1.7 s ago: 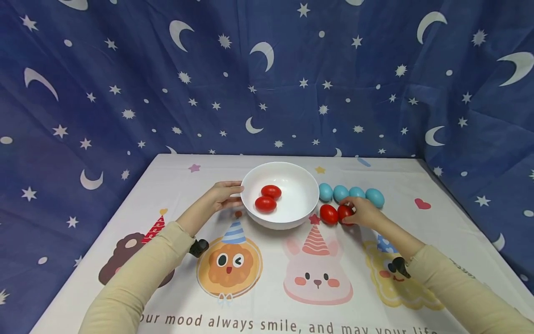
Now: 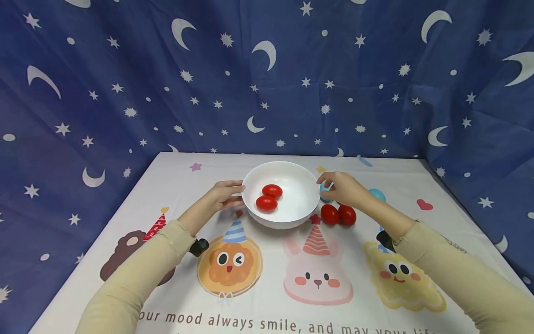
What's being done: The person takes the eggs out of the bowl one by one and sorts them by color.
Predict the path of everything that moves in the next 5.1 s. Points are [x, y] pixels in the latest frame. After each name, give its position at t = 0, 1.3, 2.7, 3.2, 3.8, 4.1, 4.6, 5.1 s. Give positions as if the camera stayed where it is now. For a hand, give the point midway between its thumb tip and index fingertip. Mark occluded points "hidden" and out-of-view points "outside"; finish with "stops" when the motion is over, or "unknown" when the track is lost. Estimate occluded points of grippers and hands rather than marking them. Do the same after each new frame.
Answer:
red egg: [272, 190] [272, 190] [272, 190] [272, 190] [276, 184] [281, 182] stops
right hand: [319, 191] [280, 182] [264, 185] [265, 191] [269, 182] [273, 180] stops

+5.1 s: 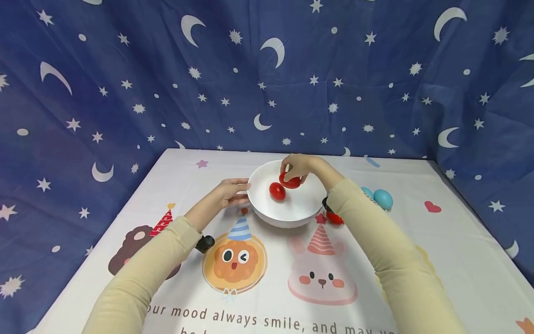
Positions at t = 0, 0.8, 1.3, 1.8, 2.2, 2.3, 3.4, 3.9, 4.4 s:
red egg: [290, 181] [292, 186] [293, 185] [293, 183] [295, 184] [298, 183] [328, 192] [350, 198] [367, 204]
right hand: [283, 179] [284, 183] [285, 181] [287, 180] [290, 179] [293, 179] [324, 187] [346, 193] [362, 198]

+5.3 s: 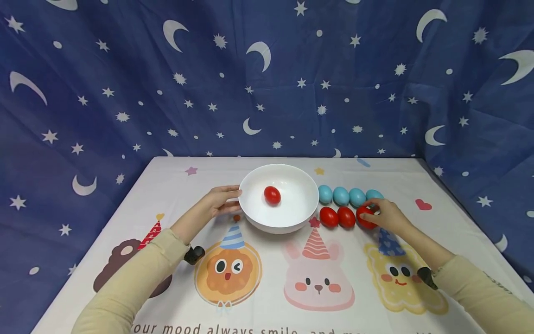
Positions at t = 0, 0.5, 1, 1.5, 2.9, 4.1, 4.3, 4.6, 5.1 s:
red egg: [366, 218] [363, 217] [359, 215] [359, 216] [353, 218] stops
right hand: [361, 212] [359, 213] [360, 213] [362, 211] [336, 191] [281, 172] [276, 172] [271, 172] [266, 174]

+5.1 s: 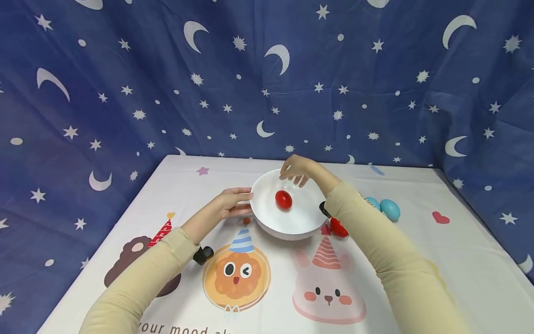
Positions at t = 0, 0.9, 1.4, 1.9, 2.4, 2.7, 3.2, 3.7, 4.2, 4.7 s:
red egg: [284, 199] [282, 201] [283, 200] [285, 194] [292, 189] [299, 184] [311, 181] [333, 186] [354, 194] [376, 207]
right hand: [280, 178] [276, 195] [276, 195] [276, 190] [283, 183] [290, 178] [301, 175] [325, 178] [345, 187] [367, 198]

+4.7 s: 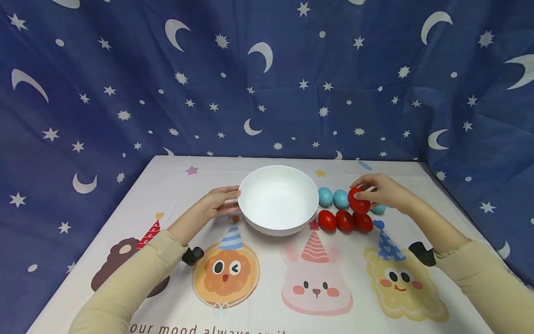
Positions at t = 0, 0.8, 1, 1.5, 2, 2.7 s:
red egg: [360, 201] [383, 215] [385, 216] [387, 223] [385, 224] [380, 222]
right hand: [351, 193] [376, 206] [378, 208] [379, 217] stops

